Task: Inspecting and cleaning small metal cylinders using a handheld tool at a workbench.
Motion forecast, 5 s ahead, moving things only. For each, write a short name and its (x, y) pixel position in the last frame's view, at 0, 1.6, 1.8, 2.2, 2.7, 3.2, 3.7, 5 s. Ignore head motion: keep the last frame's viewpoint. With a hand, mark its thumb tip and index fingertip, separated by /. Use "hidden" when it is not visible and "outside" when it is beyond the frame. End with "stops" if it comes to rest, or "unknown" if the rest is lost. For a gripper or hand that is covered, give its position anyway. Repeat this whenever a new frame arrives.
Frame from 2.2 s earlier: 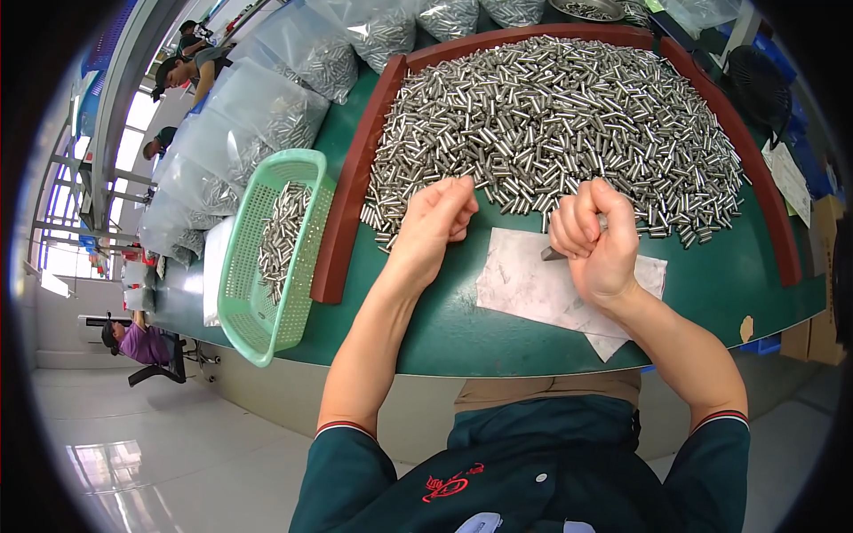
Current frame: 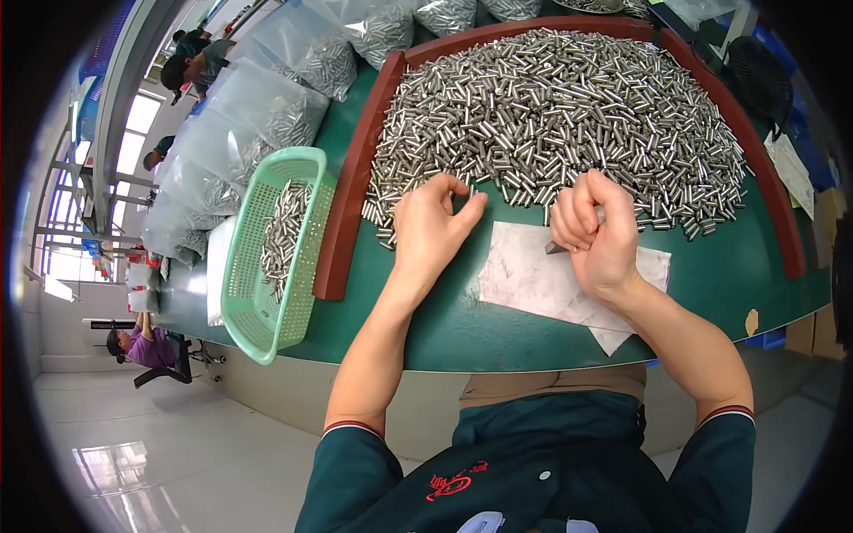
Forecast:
small metal cylinder: (472, 191) (489, 200) (495, 204) (518, 251) (520, 255) (522, 258) (523, 260) hidden
left hand: (474, 200)/(457, 199) (488, 208)/(488, 197) (492, 212)/(492, 201) (513, 259)/(509, 251) unknown

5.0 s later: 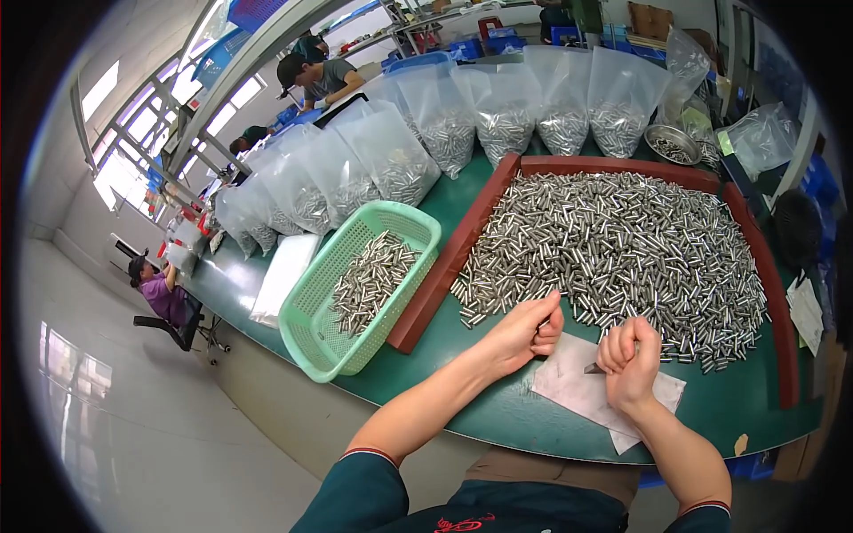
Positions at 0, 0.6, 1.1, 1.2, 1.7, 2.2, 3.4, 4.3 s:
small metal cylinder: hidden hidden (571, 308) (572, 310) (571, 308) (569, 315) (577, 368) (577, 367)
left hand: (554, 296)/(551, 325) (576, 327)/(567, 319) (569, 307)/(566, 317) (567, 308)/(565, 314) (562, 307)/(563, 311) (563, 311)/(573, 311) (570, 371)/(561, 365) (571, 367)/(562, 361)

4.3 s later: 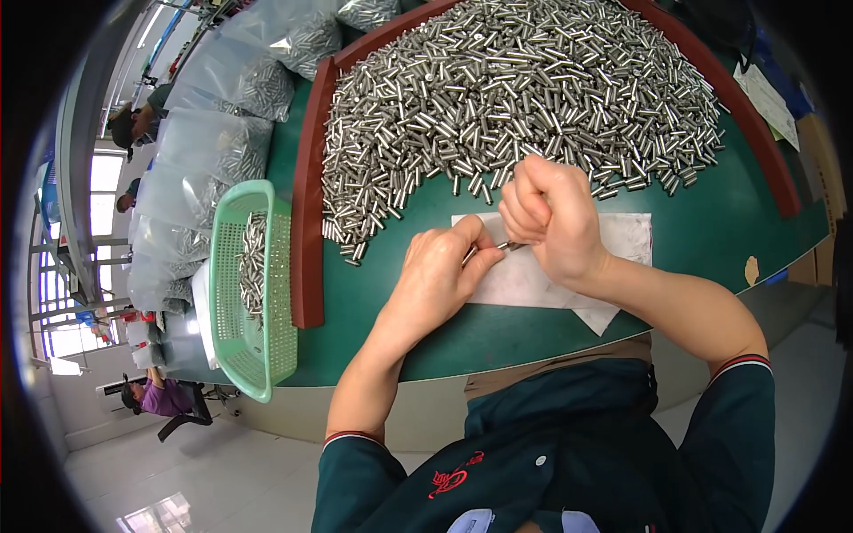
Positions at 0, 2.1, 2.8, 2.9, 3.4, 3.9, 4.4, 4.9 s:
small metal cylinder: hidden (442, 192) (497, 240) (498, 240) (497, 240) (496, 238) (444, 203) hidden
left hand: (492, 251)/(478, 248) (433, 196)/(444, 191) (488, 250)/(472, 246) (486, 248)/(475, 246) (486, 248)/(475, 246) (488, 244)/(476, 247) (432, 202)/(450, 187) (242, 201)/(253, 194)
right hand: (526, 158)/(548, 216) (543, 148)/(561, 203) (542, 148)/(557, 204) (540, 146)/(556, 203) (537, 149)/(550, 205) (508, 172)/(534, 222) (527, 160)/(548, 212) (532, 155)/(552, 205)

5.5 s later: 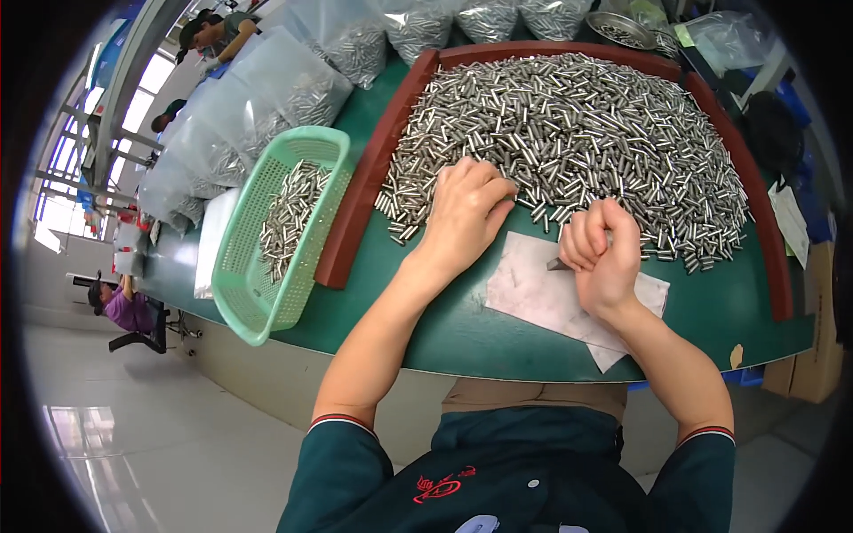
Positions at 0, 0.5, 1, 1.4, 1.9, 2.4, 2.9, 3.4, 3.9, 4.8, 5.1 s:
pointed metal scraping tool: (558, 264) (564, 267) (564, 266) (567, 268) (567, 267) (566, 267) (566, 267) (575, 263) (585, 259) (576, 266) (573, 269)
small metal cylinder: hidden hidden hidden (528, 204) (523, 201) (521, 202) (529, 214) (530, 223) (545, 266) stops
left hand: (502, 205)/(507, 194) (518, 219)/(524, 208) (514, 218)/(517, 209) (524, 210)/(527, 206) (520, 204)/(525, 200) (514, 197)/(522, 201) (519, 208)/(527, 208) (528, 230)/(527, 217) (535, 270)/(540, 264) (528, 271)/(529, 266) (527, 270)/(528, 265)

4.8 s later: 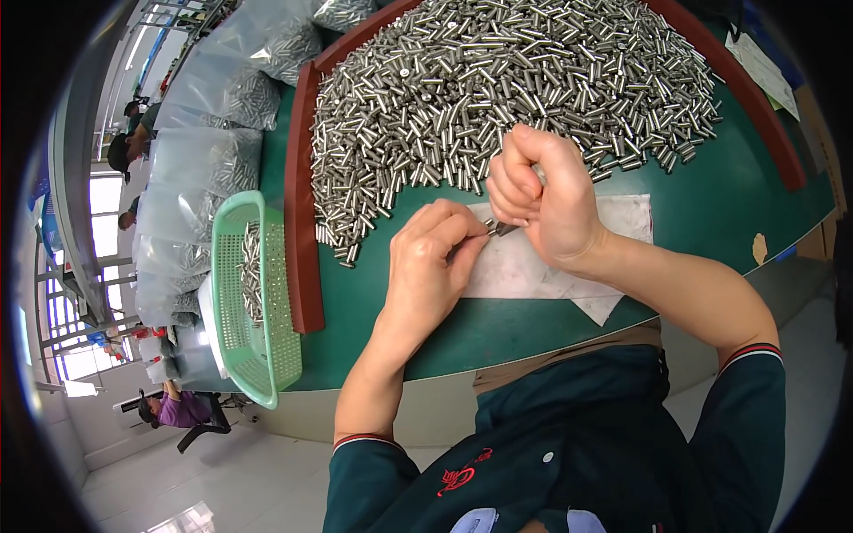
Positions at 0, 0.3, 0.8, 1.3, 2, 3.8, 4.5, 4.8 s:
small metal cylinder: (489, 228) (490, 231) (490, 232) (458, 211) (412, 182) hidden hidden hidden
left hand: (475, 241)/(473, 236) (474, 240)/(472, 234) (478, 240)/(476, 228) (473, 224)/(471, 218) (397, 180)/(417, 163) (415, 192)/(412, 188) (422, 196)/(415, 190) (418, 195)/(408, 193)

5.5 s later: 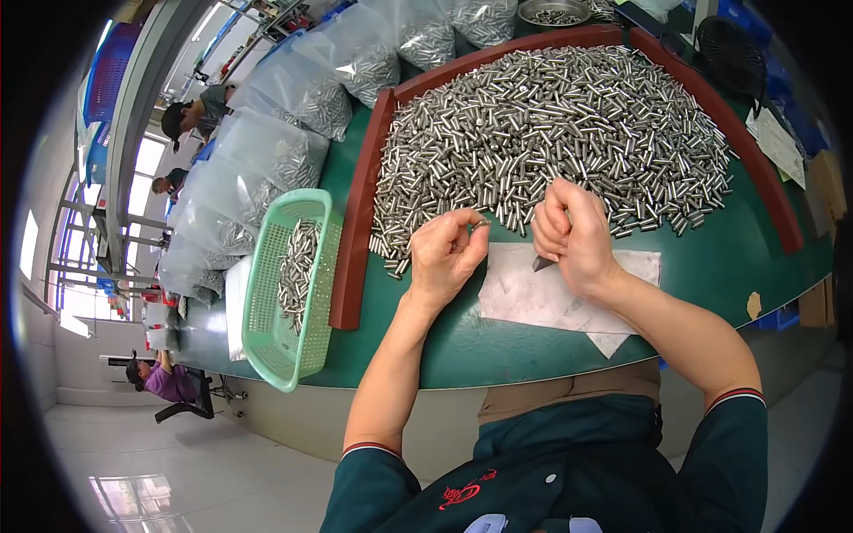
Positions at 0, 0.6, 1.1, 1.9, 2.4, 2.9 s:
small metal cylinder: (476, 225) (521, 271) (522, 273) (519, 273) (523, 267) (486, 225)
left hand: (479, 230)/(473, 224) (517, 281)/(510, 270) (514, 285)/(508, 279) (514, 282)/(502, 287) (514, 272)/(508, 276) (487, 226)/(488, 229)

